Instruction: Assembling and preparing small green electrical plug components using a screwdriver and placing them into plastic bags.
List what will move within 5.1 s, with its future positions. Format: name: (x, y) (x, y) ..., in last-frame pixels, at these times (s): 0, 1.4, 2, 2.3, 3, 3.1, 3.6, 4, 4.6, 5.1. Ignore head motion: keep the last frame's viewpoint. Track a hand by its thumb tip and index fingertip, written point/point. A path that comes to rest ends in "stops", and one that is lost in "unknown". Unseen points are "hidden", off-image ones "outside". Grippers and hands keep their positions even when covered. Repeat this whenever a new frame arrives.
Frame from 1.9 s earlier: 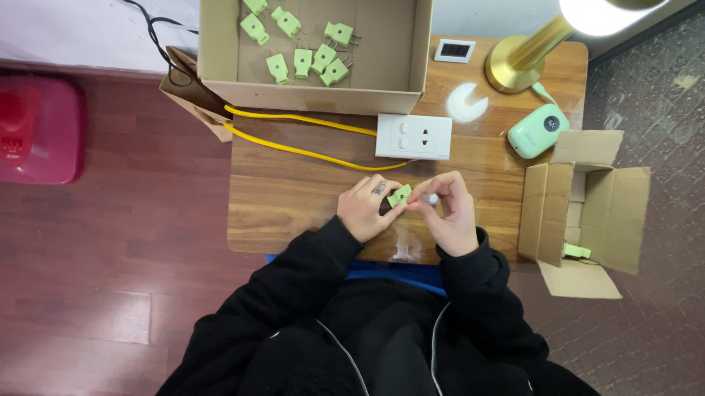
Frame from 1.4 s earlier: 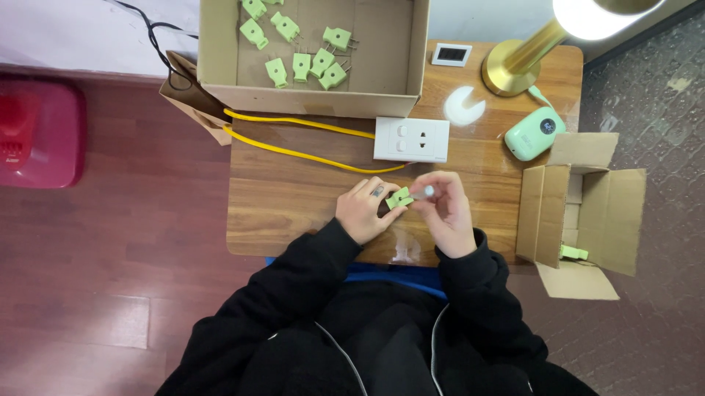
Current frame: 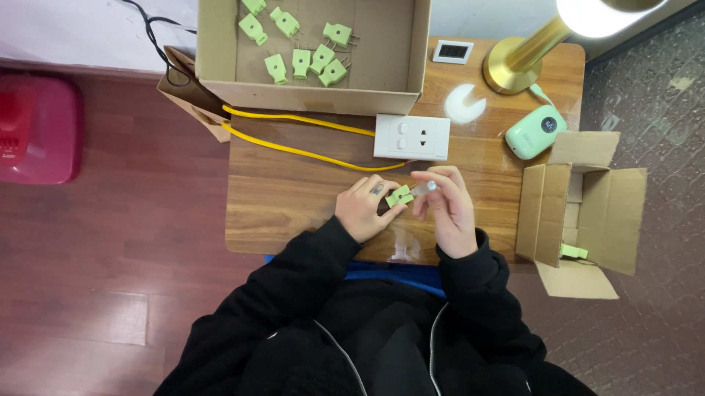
clear-handled screwdriver: (420, 190) (417, 195) (430, 192) (482, 181) (479, 174) stops
green plug cover half: (399, 196) (398, 196) (400, 196) (401, 196) (401, 196) (401, 196) (402, 195) (402, 207) (400, 208) (416, 184)
small metal plug prong: hidden hidden hidden (415, 186) (415, 186) (415, 187) hidden hidden hidden (415, 205)
small metal plug prong: hidden hidden hidden (417, 192) (417, 192) (417, 192) hidden hidden hidden (415, 211)
left hand: (402, 205)/(396, 191) (403, 206)/(397, 191) (403, 205)/(397, 191) (405, 206)/(397, 191) (404, 205)/(397, 189) (404, 205)/(398, 189) (399, 208)/(397, 188) (398, 219)/(397, 200) stops
right hand: (432, 188)/(414, 172) (416, 195)/(413, 176) (433, 194)/(438, 182) (485, 182)/(498, 178) (483, 200)/(491, 189) (481, 200)/(488, 188) (426, 202)/(423, 196) (423, 206)/(422, 198) (405, 219)/(405, 199) (421, 194)/(422, 179)

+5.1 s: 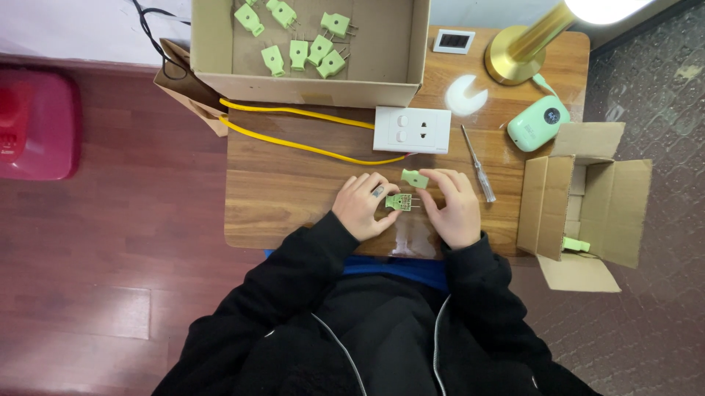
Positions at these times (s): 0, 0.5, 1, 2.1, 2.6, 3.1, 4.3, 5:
green plug cover half: (415, 178) (410, 181) (428, 178) (432, 174) stops
small metal plug prong: (414, 199) (414, 198) (415, 199) (413, 197) (420, 191) (425, 183) stops
small metal plug prong: (414, 206) (414, 205) (415, 205) (414, 205) (415, 206) (414, 205) (423, 193) (423, 188)
right hand: (420, 188)/(421, 173) (417, 187)/(414, 181) (431, 187)/(431, 178) (416, 198)/(417, 198) (425, 191)/(427, 194) (430, 187)/(432, 190) (428, 195)/(429, 196) (407, 208)/(409, 193)

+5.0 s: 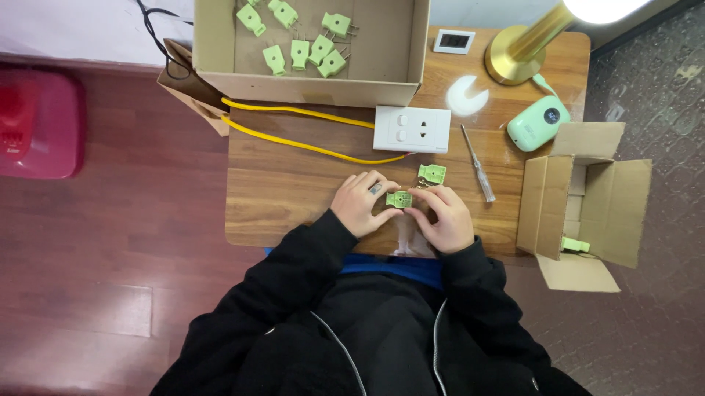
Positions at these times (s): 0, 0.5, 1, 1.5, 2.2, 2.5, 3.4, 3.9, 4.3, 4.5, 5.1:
yellow cable with stripped end: (313, 148) (313, 149) (309, 161) (303, 169) stops
small metal plug prong: (422, 187) (422, 187) (422, 187) (421, 188) (421, 188) (421, 189) (411, 201) stops
left hand: (399, 210)/(396, 189) (388, 165)/(389, 163) (374, 180)/(380, 177) (377, 198)/(378, 196) stops
right hand: (406, 207)/(408, 191) (407, 207)/(409, 192) (406, 206)/(408, 192) (406, 205)/(409, 191) (406, 204)/(409, 190) (423, 193)/(423, 189) (418, 200)/(412, 202) (417, 203)/(412, 208) (420, 198)/(414, 193) (431, 188)/(428, 187) (429, 186)/(429, 187)

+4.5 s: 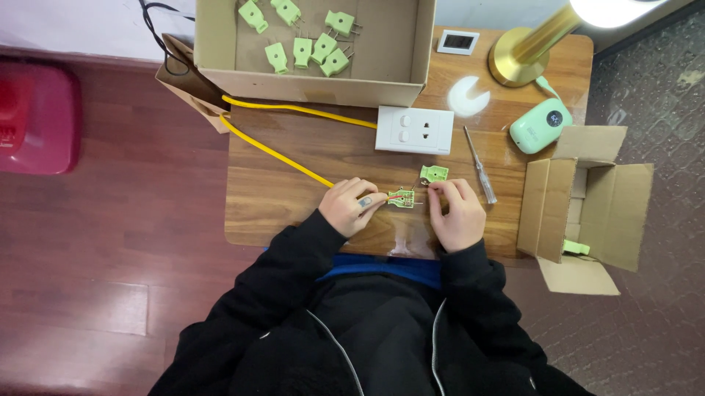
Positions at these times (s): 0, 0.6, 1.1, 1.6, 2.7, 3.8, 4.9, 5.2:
green plug cover half: (435, 174) (435, 174) (435, 174) (435, 174) (434, 179) (417, 191) (402, 202) (404, 203)
small metal plug prong: (426, 183) (425, 185) (414, 195) (412, 194) (416, 196) hidden hidden hidden
left hand: (383, 200)/(383, 197) (383, 199)/(383, 197) (383, 200)/(383, 197) (381, 200)/(383, 197) (382, 200)/(381, 197) (383, 199)/(382, 197) (398, 207)/(397, 191) (401, 207)/(402, 196)
right hand: (433, 190)/(431, 189) (432, 188)/(432, 188) (423, 192)/(418, 197) (429, 194)/(417, 200) (437, 186)/(437, 175) (416, 202)/(421, 182) (406, 208)/(409, 202) (409, 209)/(409, 200)

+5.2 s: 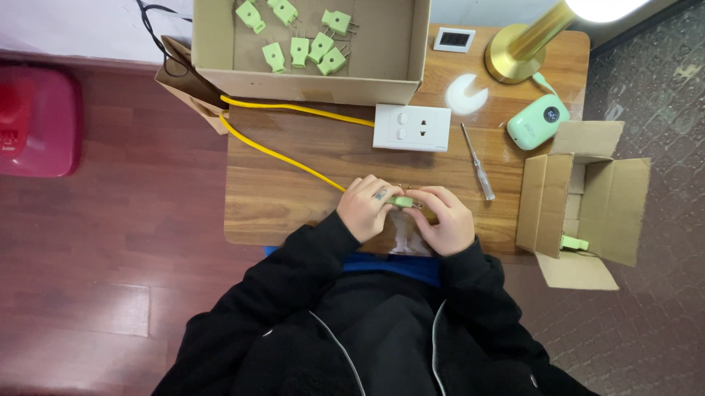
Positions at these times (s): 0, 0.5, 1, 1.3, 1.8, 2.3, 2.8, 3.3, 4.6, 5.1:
green plug base half: (402, 204) (404, 198) (401, 203) (401, 202) (401, 202) (402, 203) (403, 203) (403, 204) (405, 202) (398, 175)
green plug cover half: (402, 200) (404, 196) (401, 201) (401, 201) (401, 201) (402, 202) (403, 202) (403, 202) (405, 200) (398, 174)
left hand: (399, 205)/(400, 194) (401, 206)/(404, 202) (398, 207)/(396, 205) (397, 188)/(391, 187) (397, 186)/(395, 184) (401, 207)/(396, 199) (395, 208)/(389, 203) (395, 208)/(386, 208) (398, 205)/(399, 199) (397, 185)/(392, 178)
right hand: (407, 206)/(406, 197) (410, 209)/(411, 205) (405, 209)/(405, 195) (405, 210)/(406, 195) (405, 210)/(406, 195) (406, 211)/(406, 196) (405, 211)/(407, 196) (406, 211)/(406, 196) (407, 208)/(408, 183) (415, 185)/(415, 186)

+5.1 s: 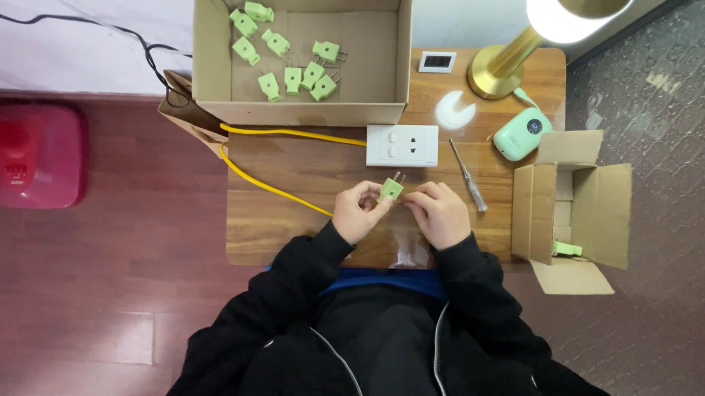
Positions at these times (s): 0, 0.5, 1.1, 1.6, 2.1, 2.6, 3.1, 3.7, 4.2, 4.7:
clear-handled screwdriver: (467, 176) (467, 176) (467, 176) (466, 178) (480, 182) (428, 215) (424, 214) stops
right hand: (408, 200)/(408, 200) (400, 197)/(399, 201) (396, 193)/(395, 193) (472, 193)/(480, 188) (482, 191)/(490, 193) (443, 226)/(440, 220) (440, 225)/(432, 221) (429, 219)/(423, 209) (435, 215)/(426, 204) (435, 217)/(430, 202)

